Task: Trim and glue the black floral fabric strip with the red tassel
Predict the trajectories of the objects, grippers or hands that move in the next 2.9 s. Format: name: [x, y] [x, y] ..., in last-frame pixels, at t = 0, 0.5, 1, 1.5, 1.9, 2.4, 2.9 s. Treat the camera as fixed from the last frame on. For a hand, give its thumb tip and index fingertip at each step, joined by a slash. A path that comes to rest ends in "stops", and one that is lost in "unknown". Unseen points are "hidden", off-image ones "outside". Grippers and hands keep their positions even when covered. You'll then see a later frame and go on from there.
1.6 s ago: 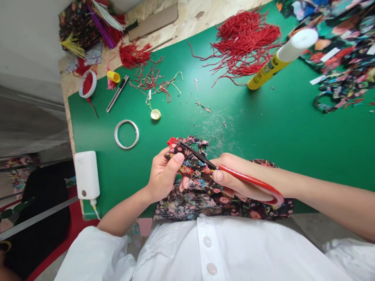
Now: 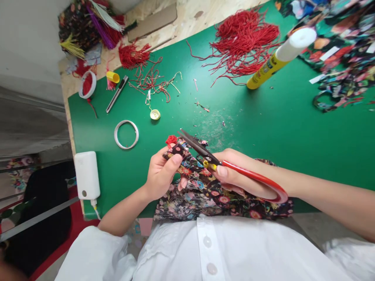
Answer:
red-handled scissors: [227, 165] [223, 173] stops
left hand: [179, 154]/[184, 158] [172, 152]/[181, 157] stops
right hand: [211, 172]/[223, 181] [208, 182]/[213, 185] [207, 176]/[217, 183] [206, 174]/[220, 186] [211, 175]/[224, 190] [210, 180]/[216, 185] [206, 178]/[218, 183]

